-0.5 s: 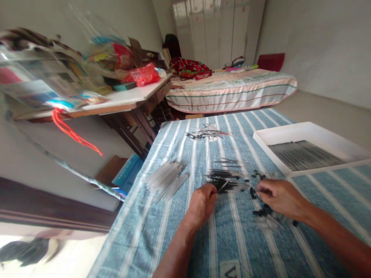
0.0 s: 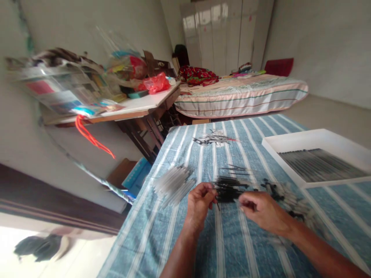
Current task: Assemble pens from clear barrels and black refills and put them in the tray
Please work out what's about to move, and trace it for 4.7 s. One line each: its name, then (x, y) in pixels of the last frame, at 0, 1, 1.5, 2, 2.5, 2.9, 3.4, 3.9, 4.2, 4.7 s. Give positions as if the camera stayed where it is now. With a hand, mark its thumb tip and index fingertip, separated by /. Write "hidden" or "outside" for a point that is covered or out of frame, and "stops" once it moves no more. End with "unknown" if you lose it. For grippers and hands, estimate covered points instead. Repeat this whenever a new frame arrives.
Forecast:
clear pen barrel: hidden hidden hidden (193, 188) (206, 203) (206, 203) (199, 192) (200, 204) (202, 206) (202, 214)
black pen refill: (217, 203) (255, 200) (253, 202) (253, 203) (253, 205) (252, 211) (231, 201) (231, 197) (233, 194) hidden
left hand: (215, 190)/(214, 190) (209, 196)/(210, 199) (190, 192)/(192, 194) (193, 190)/(195, 189) (209, 189)/(206, 190) (210, 189)/(205, 190) (199, 182)/(195, 186) (206, 191)/(205, 189) (211, 199)/(215, 198) (215, 209)/(220, 209)
right hand: (244, 206)/(245, 211) (247, 199)/(246, 203) (247, 201)/(247, 206) (246, 202)/(246, 204) (247, 201)/(247, 207) (244, 210)/(251, 214) (242, 205)/(245, 212) (247, 200)/(248, 206) (251, 197)/(251, 203) unknown

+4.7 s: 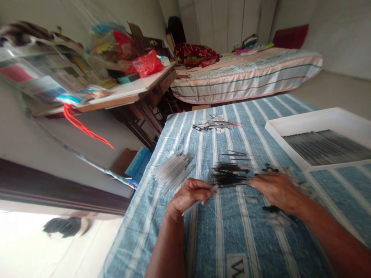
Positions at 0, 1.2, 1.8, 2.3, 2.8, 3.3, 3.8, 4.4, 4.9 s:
clear pen barrel: (199, 201) (220, 198) (218, 195) (220, 195) (221, 198) (232, 207) (231, 210) (224, 216) (225, 213)
small black pen plug: hidden hidden hidden hidden (259, 178) (244, 185) (243, 188) (243, 197) (244, 192)
left hand: (212, 196)/(217, 195) (225, 188)/(222, 190) (223, 183)/(222, 171) (222, 181)/(223, 171) (227, 187)/(228, 174) (241, 202)/(241, 194) (244, 206)/(246, 202) (241, 210)/(241, 208) (243, 209)/(239, 205)

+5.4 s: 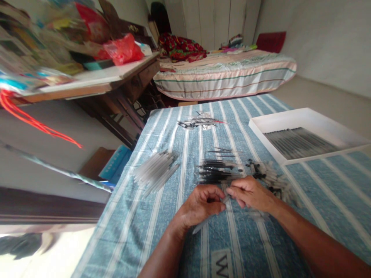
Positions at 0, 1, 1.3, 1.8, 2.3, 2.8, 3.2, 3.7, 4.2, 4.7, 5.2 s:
clear pen barrel: (210, 213) (213, 211) (216, 212) (209, 193) (203, 183) (206, 183) (208, 182) (206, 180) (213, 178) (298, 131) (297, 137)
small black pen plug: hidden hidden hidden (208, 168) (188, 166) (186, 168) (189, 169) (187, 168) (196, 169) (285, 123) hidden
translucent pen cap: hidden hidden hidden hidden (236, 191) (228, 198) (225, 192) (221, 190) (223, 183) hidden hidden
left hand: (228, 209)/(225, 204) (230, 210)/(226, 202) (232, 210)/(226, 213) (215, 185)/(210, 190) (204, 174)/(200, 175) (204, 175)/(202, 178) (207, 175)/(206, 178) (207, 174)/(205, 176) (218, 176)/(216, 177) (171, 165)/(166, 165) (168, 170)/(167, 169)
right hand: (227, 191)/(236, 201) (226, 192)/(238, 200) (225, 190)/(240, 200) (239, 174)/(244, 180) (234, 195)/(239, 201) (227, 200)/(234, 207) (224, 196)/(228, 203) (222, 192)/(225, 198) (224, 184)/(225, 191) (307, 136)/(306, 140) (306, 138)/(308, 143)

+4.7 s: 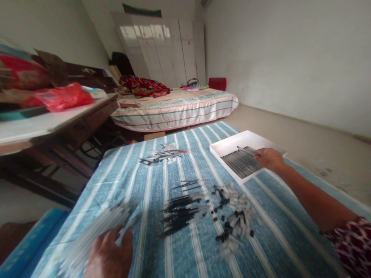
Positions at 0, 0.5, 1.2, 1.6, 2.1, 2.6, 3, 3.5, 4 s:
clear pen barrel: hidden hidden hidden hidden (156, 237) (159, 238) (157, 239) (158, 259) (171, 249)
black pen refill: hidden hidden hidden (192, 220) (189, 216) (190, 214) (189, 213) (190, 225) hidden
left hand: (129, 226)/(124, 226) (125, 234)/(126, 232) (126, 243)/(130, 243) (126, 248)/(131, 245) (157, 239)/(163, 227) (166, 235)/(173, 224) (163, 237)/(170, 225) (170, 254)/(180, 246) (177, 245)/(184, 230)
right hand: (254, 156)/(256, 159) (256, 157)/(259, 160) (233, 179)/(234, 183) (206, 214)/(210, 220) (207, 215)/(209, 221) (207, 211)/(209, 218) (207, 206)/(207, 212) (206, 212)/(208, 217) (203, 217)/(202, 218)

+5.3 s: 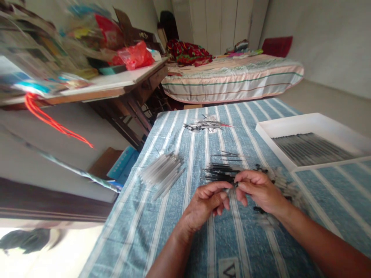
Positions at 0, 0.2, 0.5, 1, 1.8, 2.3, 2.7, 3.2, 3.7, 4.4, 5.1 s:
small black pen plug: (235, 185) (235, 186) (233, 186) (232, 188) (232, 193) (231, 193) (232, 193) (232, 194) (233, 194) hidden hidden
left hand: (227, 194)/(233, 188) (228, 194)/(233, 188) (228, 194)/(233, 188) (229, 193)/(232, 191) (234, 198)/(238, 200) (231, 198)/(234, 200) (231, 198)/(232, 200) (232, 199)/(233, 205) (232, 203)/(232, 202) (232, 202)/(232, 203) (232, 202)/(230, 204)
right hand: (239, 184)/(235, 183) (239, 186)/(234, 183) (238, 186)/(233, 183) (236, 187)/(231, 187) (235, 195)/(236, 197) (233, 195)/(233, 196) (235, 195)/(233, 196) (234, 195)/(235, 200) (233, 196)/(235, 199) (229, 195)/(240, 203) (229, 193)/(239, 203)

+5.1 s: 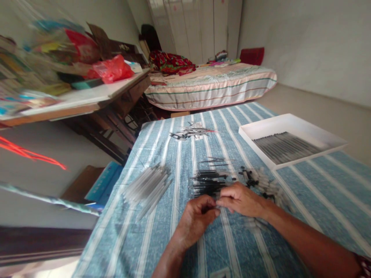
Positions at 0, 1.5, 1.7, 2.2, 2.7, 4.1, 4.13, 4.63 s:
clear pen barrel: (206, 212) (195, 200) (195, 199) (196, 197) (195, 196) (201, 197) stops
small black pen plug: hidden (187, 179) (182, 179) (180, 181) (182, 183) (177, 185) stops
translucent pen cap: hidden hidden hidden (254, 180) (246, 181) (226, 207) (227, 206) (221, 204)
left hand: (220, 211)/(218, 214) (197, 188)/(192, 194) (196, 187)/(192, 191) (196, 186)/(194, 191) stops
right hand: (217, 202)/(227, 211) (238, 177)/(238, 180) (246, 178)/(246, 181) (261, 188)/(260, 189) (251, 187)/(254, 191) (223, 213)/(225, 215) (222, 212)/(224, 214) (219, 206)/(221, 211)

